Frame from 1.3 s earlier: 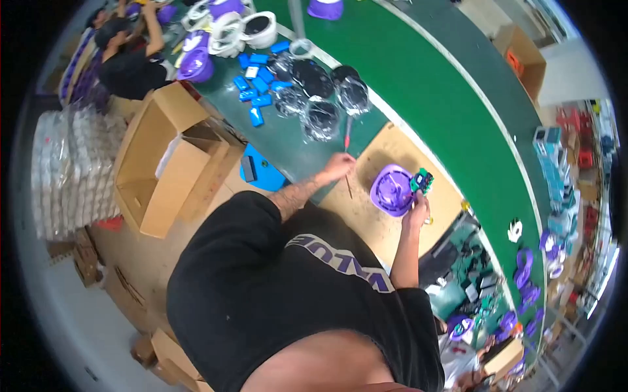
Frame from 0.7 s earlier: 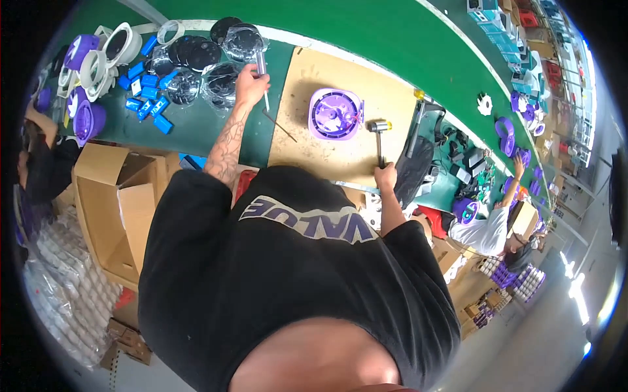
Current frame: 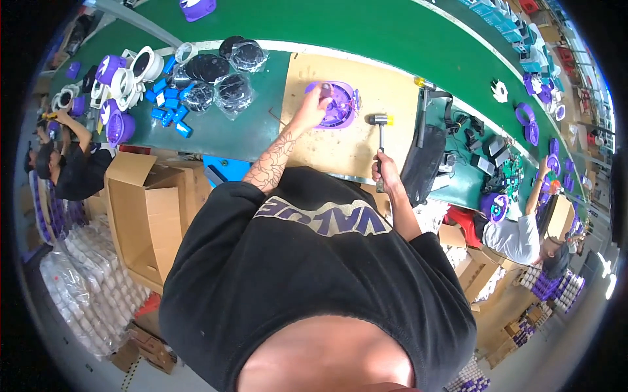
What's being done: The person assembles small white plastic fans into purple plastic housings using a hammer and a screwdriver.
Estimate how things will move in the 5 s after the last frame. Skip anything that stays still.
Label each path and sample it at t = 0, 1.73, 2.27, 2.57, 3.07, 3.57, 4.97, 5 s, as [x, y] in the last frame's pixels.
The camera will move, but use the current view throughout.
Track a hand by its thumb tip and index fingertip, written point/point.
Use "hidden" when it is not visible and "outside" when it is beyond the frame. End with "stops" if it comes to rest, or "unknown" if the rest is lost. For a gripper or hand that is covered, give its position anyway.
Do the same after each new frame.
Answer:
red and clear handled screwdriver: [326, 93] [278, 95] [269, 99] [269, 99] [269, 99] [269, 99] hidden hidden
yellow and black mallet: [381, 143] [394, 122] [371, 112] stops
purple plastic housing: [334, 105] [334, 105] [335, 100] [351, 98] [355, 99] [362, 102] [356, 53] [360, 46]
white plastic fan: hidden hidden hidden [338, 109] [342, 104] [312, 101] [302, 27] [306, 22]
left hand: [330, 100]/[332, 89] [279, 88]/[279, 88] [322, 128]/[313, 98] [335, 127]/[321, 94] [340, 117]/[330, 87] [317, 105]/[310, 88] [295, 14]/[300, 23] [297, 13]/[299, 22]
right hand: [379, 150]/[376, 159] [389, 137]/[400, 138] [325, 125]/[332, 111] [340, 116]/[353, 108] [353, 117]/[358, 109] [355, 115]/[360, 107] [349, 65]/[348, 58] [351, 56]/[350, 49]

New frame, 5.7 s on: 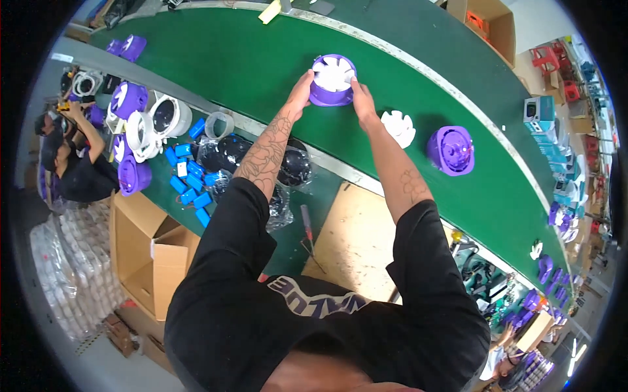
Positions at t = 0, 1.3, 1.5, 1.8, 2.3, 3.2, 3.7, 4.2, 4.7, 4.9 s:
red and clear handled screwdriver: hidden [334, 259] [359, 265] [363, 263] [376, 266] [373, 270] [307, 232] [317, 228] stops
yellow and black mallet: [394, 294] [394, 294] [412, 287] [405, 281] [409, 323] [406, 309] [413, 280] stops
purple plastic housing: [333, 82] [375, 273] [369, 268] [369, 268] [369, 268] [369, 268] [369, 268] [375, 264] [387, 285] [387, 282]
white plastic fan: [334, 73] hidden hidden hidden hidden hidden hidden hidden [349, 378] [351, 371]
left hand: [312, 70]/[314, 72] [336, 261]/[333, 246] [359, 262]/[360, 255] [363, 261]/[367, 256] [377, 266]/[377, 260] [375, 268]/[377, 261] [309, 225]/[310, 228] [359, 282]/[352, 243] [373, 288]/[374, 250] [373, 281]/[375, 251]
right hand: [352, 77]/[354, 83] [359, 289]/[364, 283] [391, 284]/[405, 278] [386, 281]/[388, 277] [399, 327]/[402, 324] [398, 324]/[404, 323] [385, 286]/[400, 281] [356, 276]/[374, 261] [384, 292]/[388, 276] [384, 290]/[388, 275]

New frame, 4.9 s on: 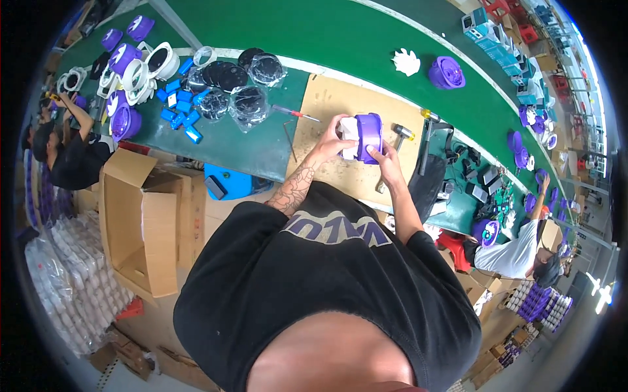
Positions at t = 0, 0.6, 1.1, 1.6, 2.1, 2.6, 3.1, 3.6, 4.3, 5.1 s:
red and clear handled screwdriver: [295, 113] [293, 112] [293, 109] [353, 120] [358, 124] [368, 133] [372, 136] [366, 135] [373, 139] [298, 129]
yellow and black mallet: [396, 148] [396, 148] [397, 149] [395, 154] [400, 166] [414, 159] [437, 157] [442, 161] [443, 161] [399, 161]
left hand: [356, 142]/[350, 115] [317, 112]/[301, 108] [296, 101]/[289, 99] [354, 124]/[354, 117] [357, 128]/[358, 118] [369, 140]/[368, 130] [371, 140]/[369, 131] [366, 140]/[364, 132] [368, 147]/[366, 137] [293, 117]/[295, 123]
right hand: [369, 146]/[369, 137] [355, 152]/[367, 137] [375, 161]/[393, 159] [380, 163]/[379, 164] [384, 180]/[383, 185] [400, 185]/[401, 184] [420, 184]/[424, 184] [426, 186]/[429, 187] [426, 185]/[428, 185] [384, 172]/[398, 166]

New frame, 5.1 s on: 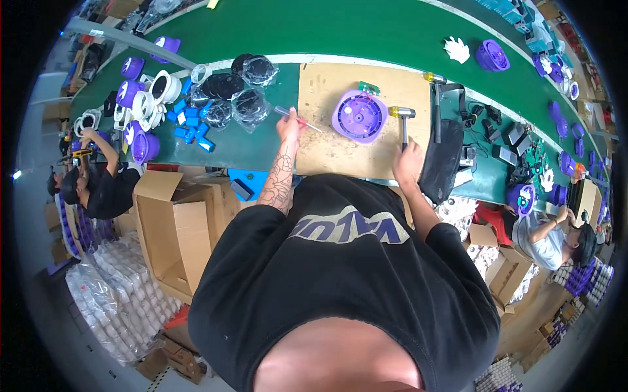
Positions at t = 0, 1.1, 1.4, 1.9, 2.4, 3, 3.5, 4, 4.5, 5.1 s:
red and clear handled screwdriver: [297, 119] [318, 95] [318, 95] [323, 97] [347, 89] [370, 105] [371, 105] [368, 109] [367, 107] [306, 112]
yellow and black mallet: [404, 131] [398, 123] [398, 123] [398, 123] [407, 130] [424, 127] [425, 118] [403, 123] [432, 103] [412, 144]
purple plastic housing: [359, 117] [385, 122] [382, 120] [372, 109] [366, 111] [366, 111] [366, 111] [366, 111] [366, 111] [370, 105]
left hand: [293, 109]/[298, 114] [373, 130]/[365, 102] [369, 130]/[358, 99] [326, 91]/[307, 90] [352, 95]/[348, 85] [371, 109]/[369, 98] [371, 109]/[369, 100] [370, 109]/[368, 101] [369, 111]/[367, 103] [312, 116]/[304, 112]
right hand: [397, 147]/[411, 138] [388, 127]/[385, 123] [383, 126]/[383, 120] [359, 129]/[374, 110] [398, 146]/[415, 140] [416, 145]/[414, 150] [423, 145]/[431, 145] [414, 153]/[422, 152] [433, 132]/[441, 136] [362, 132]/[372, 110]

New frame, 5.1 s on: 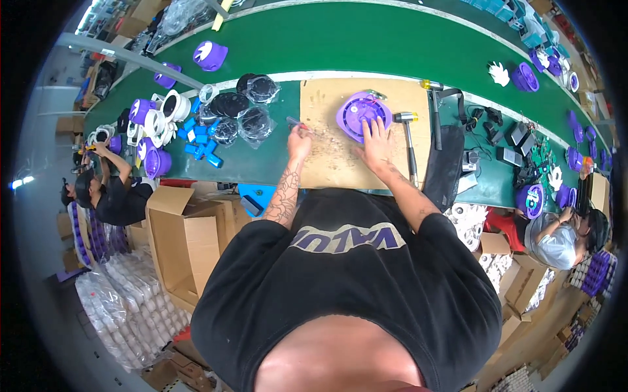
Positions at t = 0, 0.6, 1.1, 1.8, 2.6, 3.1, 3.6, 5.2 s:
red and clear handled screwdriver: [303, 127] [290, 106] stops
purple plastic housing: [364, 117] [386, 122] [403, 118] [401, 118] [389, 124] [386, 64] [421, 56] [421, 56]
white plastic fan: hidden [378, 133] [373, 131] [349, 130] [329, 107] [316, 108] [345, 68] [379, 54]
purple plastic housing with circuit board: [210, 56] [210, 56] [210, 56] [210, 56] [210, 56] [210, 56] [210, 56] [325, 85]
left hand: [310, 131]/[303, 128] [366, 136]/[355, 114] [361, 134]/[350, 117] [332, 138]/[326, 118] [310, 117]/[281, 87] [301, 106]/[280, 92] [321, 64]/[306, 69] [296, 80]/[320, 85]
right hand: [359, 143]/[366, 121] [380, 130]/[382, 123] [393, 125]/[398, 119] [389, 123]/[393, 120] [371, 143]/[381, 122] [373, 79]/[378, 59] [365, 132]/[372, 119] [344, 116]/[349, 79]

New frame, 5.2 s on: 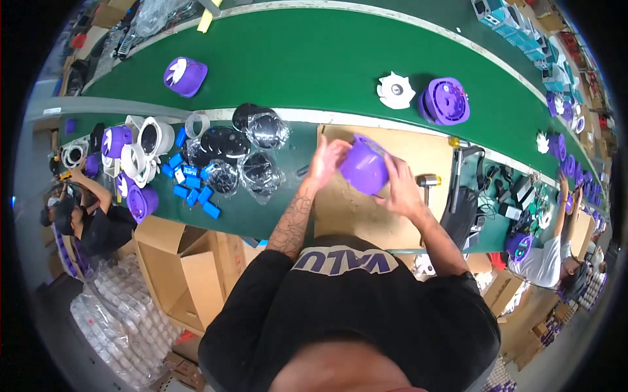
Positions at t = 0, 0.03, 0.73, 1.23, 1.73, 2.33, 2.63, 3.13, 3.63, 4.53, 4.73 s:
red and clear handled screwdriver: [305, 170] [305, 170] [309, 169] [332, 211] [345, 236] [357, 228] [355, 226] [334, 236] hidden hidden hidden
yellow and black mallet: [426, 199] [426, 199] [426, 199] [424, 194] [422, 195] [427, 205] [430, 210] [437, 219] stops
purple plastic housing with circuit board: [366, 165] [375, 169] [375, 201] [375, 201] [373, 198] [365, 190] [362, 188] [362, 187] [366, 190] [396, 212] [399, 224]
left hand: [319, 133]/[347, 141] [330, 140]/[352, 150] [302, 179]/[303, 161] [330, 205]/[320, 192] [353, 204]/[355, 197] [355, 192]/[355, 191] [353, 195]/[353, 189] [326, 213]/[325, 208] [355, 201]/[341, 187] [383, 222]/[361, 200] [388, 253]/[360, 219]
right hand: [376, 193]/[390, 151] [382, 198]/[388, 164] [404, 225]/[411, 211] [418, 219]/[431, 208] [416, 210]/[413, 206] [417, 213]/[413, 209] [416, 213]/[412, 212] [410, 214]/[419, 200] [386, 189]/[382, 178] [420, 215]/[414, 196] [422, 220]/[409, 205]

